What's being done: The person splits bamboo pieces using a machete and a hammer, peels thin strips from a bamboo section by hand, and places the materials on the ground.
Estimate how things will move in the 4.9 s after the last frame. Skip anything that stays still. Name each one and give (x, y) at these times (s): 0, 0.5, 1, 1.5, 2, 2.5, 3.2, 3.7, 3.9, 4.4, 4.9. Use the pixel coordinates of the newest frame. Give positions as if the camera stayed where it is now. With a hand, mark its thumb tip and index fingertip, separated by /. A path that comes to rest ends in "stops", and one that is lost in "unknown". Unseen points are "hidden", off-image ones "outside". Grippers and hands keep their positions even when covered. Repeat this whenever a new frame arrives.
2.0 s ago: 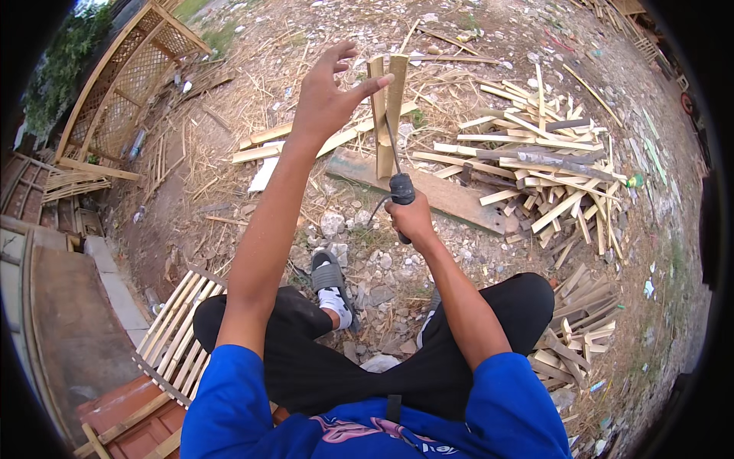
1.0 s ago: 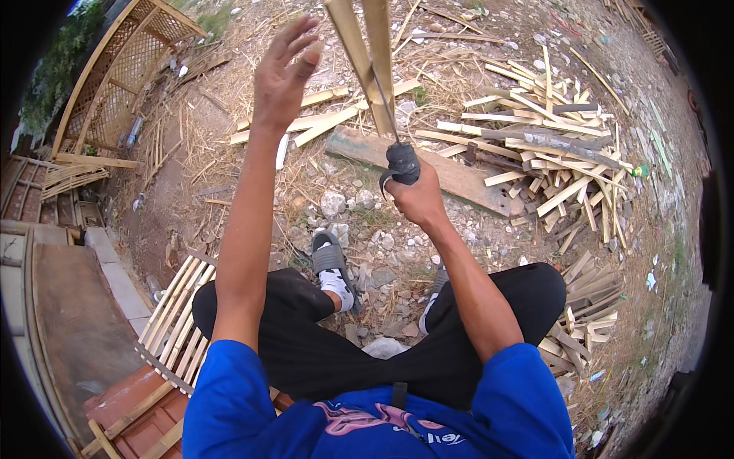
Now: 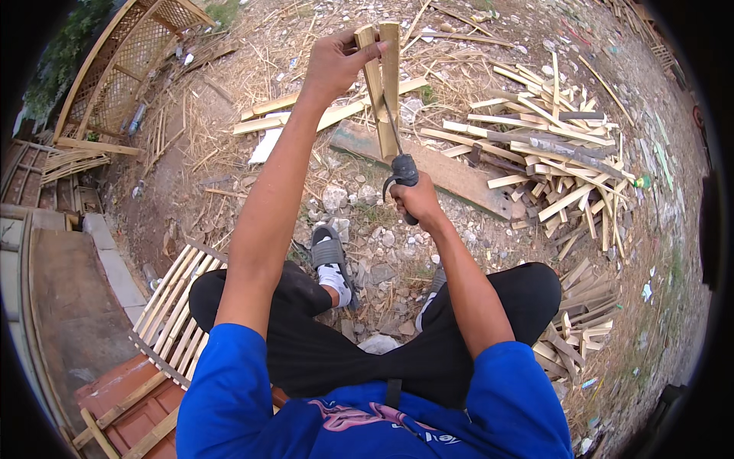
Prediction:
machete with black handle: (398, 145) (405, 146) (404, 137) (399, 155) (410, 154) (407, 182) (394, 201) stops
narrow bamboo strip: (378, 101) (382, 104) (381, 71) (377, 104) (365, 103) (341, 92) (369, 159) (257, 177) (249, 183) (245, 196) (297, 223)
narrow bamboo strip: (391, 98) (393, 100) (398, 69) (390, 100) (442, 103) (442, 167) (471, 181) (473, 181) (479, 185) (464, 162) (309, 154)
left hand: (388, 48)/(380, 42) (391, 51)/(386, 43) (332, 22)/outside (389, 70)/(372, 56) (376, 61)/(373, 55) (317, 31)/(333, 44) (403, 271)/(395, 266) (181, 219)/(185, 197) (133, 197)/(147, 180) (146, 178)/(164, 195) (169, 149)/(193, 140)
right hand: (393, 188)/(397, 188) (403, 195)/(405, 193) (391, 181)/(396, 175) (393, 193)/(398, 189) (407, 199)/(410, 200) (414, 220)/(424, 215) (477, 181)/(480, 187) (490, 176)/(482, 181) (487, 174)/(480, 178) (456, 142)/(457, 140) (302, 196)/(315, 181)

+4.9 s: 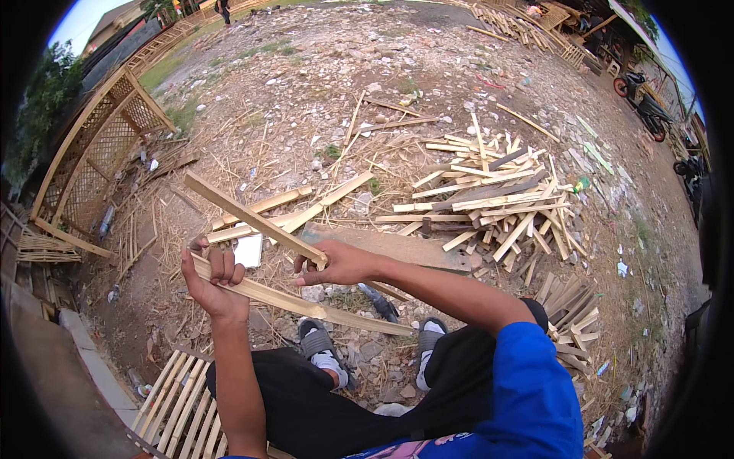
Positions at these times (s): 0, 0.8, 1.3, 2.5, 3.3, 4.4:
narrow bamboo strip: (298, 305) (327, 223) (456, 208) hidden hidden hidden
narrow bamboo strip: (300, 249) (339, 211) (457, 203) hidden hidden hidden
wide bamboo slat: (323, 203) (323, 203) (323, 203) (323, 203) (284, 183) (243, 262)
left hand: (182, 249)/(202, 242) (154, 255)/(179, 229) (170, 253)/(196, 240) (288, 259)/(284, 259) (230, 193)/(224, 193) (217, 253)/(176, 248)
right hand: (297, 285)/(301, 273) (394, 236)/(389, 225) (514, 202)/(505, 184) (433, 327)/(414, 301) (439, 317)/(418, 293) (388, 292)/(386, 280)

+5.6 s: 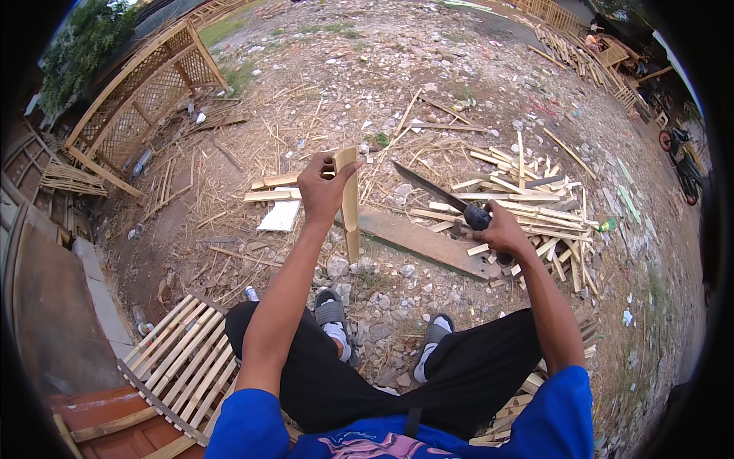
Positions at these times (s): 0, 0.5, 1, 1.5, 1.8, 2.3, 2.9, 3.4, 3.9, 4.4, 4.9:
machete with black handle: (450, 200) (493, 185) (462, 194) (445, 197) (442, 199) (440, 198) (450, 200) (462, 189) (471, 198) (461, 195) (454, 193)
wide bamboo slat: (349, 207) (398, 207) (410, 207) (413, 209) (412, 210) (411, 210) (416, 209) (424, 197) (436, 209) (430, 210) (425, 204)
left hand: (366, 170)/(350, 169) (400, 173)/(386, 170) (425, 178)/(412, 174) (430, 184)/(416, 178) (431, 183)/(413, 181) (429, 183)/(412, 179) (430, 202)/(420, 194) (440, 187)/(431, 178) (449, 212)/(435, 193) (444, 200)/(435, 196) (431, 212)/(415, 188)
right hand: (471, 238)/(490, 218) (465, 241)/(479, 215) (454, 254)/(464, 234) (447, 256)/(456, 229) (444, 258)/(453, 230) (443, 256)/(453, 229) (448, 252)/(458, 232) (449, 239)/(465, 219) (458, 246)/(468, 233) (452, 246)/(463, 227) (447, 242)/(458, 227)

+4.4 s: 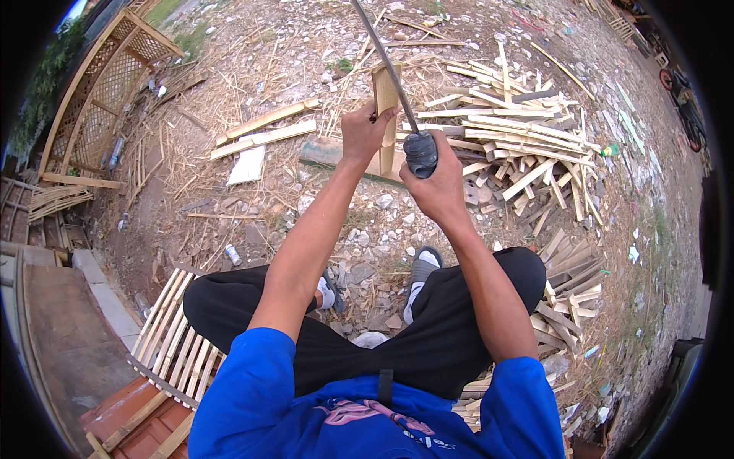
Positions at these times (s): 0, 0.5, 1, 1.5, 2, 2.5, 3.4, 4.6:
machete with black handle: (405, 101) (395, 99) (399, 102) (389, 118) (389, 108) (396, 114) (399, 105) (385, 121)
wide bamboo slat: (388, 124) (377, 120) (381, 123) (373, 126) (373, 118) (380, 117) (380, 106) (374, 111)
left hand: (398, 110)/(387, 108) (385, 126)/(362, 103) (393, 111)/(383, 102) (382, 159)/(353, 125) (383, 118)/(372, 113) (376, 158)/(352, 126) (391, 134)/(377, 110) (386, 156)/(374, 125)
right hand: (406, 165)/(419, 140) (399, 161)/(412, 140) (401, 163)/(414, 138) (395, 174)/(406, 153) (394, 168)/(406, 142) (399, 171)/(412, 150) (399, 164)/(409, 143) (385, 176)/(394, 156)

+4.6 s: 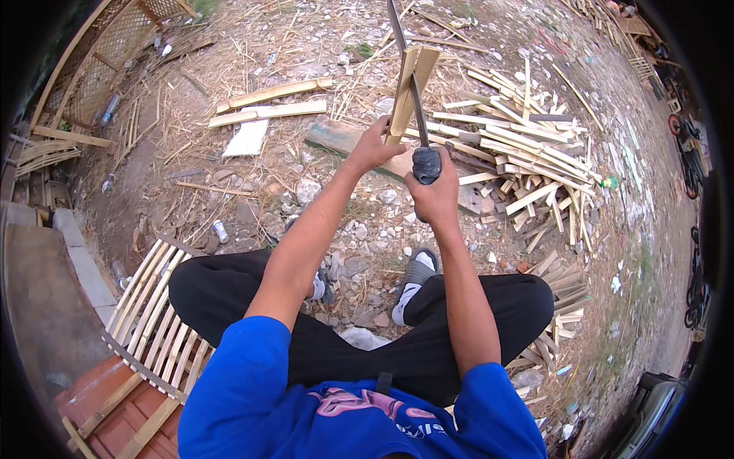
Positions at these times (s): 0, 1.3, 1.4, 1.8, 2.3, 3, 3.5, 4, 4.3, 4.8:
machete with black handle: (420, 117) (406, 110) (407, 114) (411, 116) (524, 44) (401, 117) outside (422, 125) (456, 73) (483, 86)
wide bamboo slat: (405, 103) (396, 90) (397, 104) (404, 101) outside (396, 94) outside (427, 96) (465, 39) (514, 52)
left hand: (406, 151)/(397, 117) (328, 155)/(328, 134) (327, 155)/(327, 135) (252, 162)/(254, 134) (269, 176)/(271, 148) (278, 184)/(276, 156) (270, 186)/(268, 156) (276, 186)/(275, 155) (283, 188)/(280, 157) (276, 187)/(273, 156)
right hand: (409, 175)/(422, 155) (399, 161)/(411, 145) (399, 166)/(410, 151) (398, 168)/(409, 154) (459, 112)/(481, 103) (392, 160)/(404, 149) (455, 47)/(480, 51) (409, 167)/(418, 156) (427, 122)/(442, 112) (436, 138)/(451, 132)

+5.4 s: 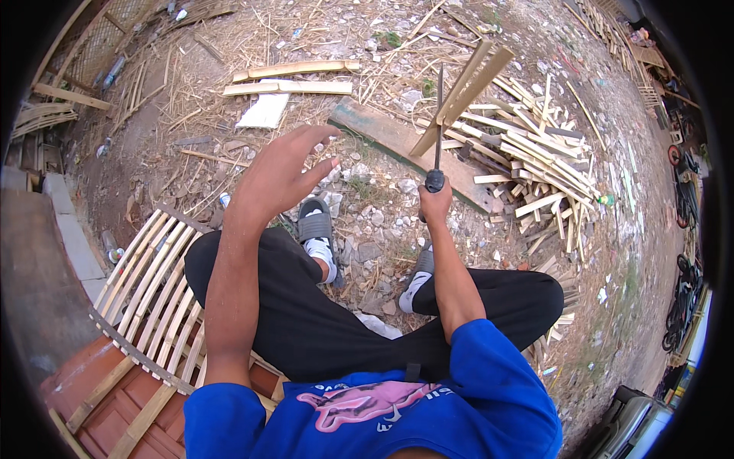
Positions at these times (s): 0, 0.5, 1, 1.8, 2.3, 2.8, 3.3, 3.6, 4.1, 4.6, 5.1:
machete with black handle: (438, 147) (578, 54) (445, 155) (361, 175) (353, 160) (369, 161) (384, 141) (346, 188) (397, 168) (412, 179) (412, 179)
wide bamboo slat: (458, 103) (624, 32) (479, 113) (345, 102) (305, 105) (323, 104) (306, 89) (320, 81) (234, 93) (330, 162) (467, 185)
left hand: (334, 162)/(334, 129) (332, 161)/(333, 129) (339, 163)/(339, 132) (370, 96)/(364, 93) (317, 82)/(319, 73) (306, 71)/(304, 70) (297, 54)/(294, 64) (346, 54)/(327, 63) (163, 59)/(181, 51) (302, 73)/(323, 61) (322, 75)/(306, 62)
right hand: (423, 184)/(432, 177) (517, 73)/(532, 73) (424, 189)/(434, 184) (367, 214)/(373, 199) (359, 200)/(366, 181) (380, 202)/(390, 187) (402, 183)/(411, 165) (396, 205)/(391, 189) (402, 202)/(424, 174) (337, 231)/(341, 204) (445, 192)/(450, 194)

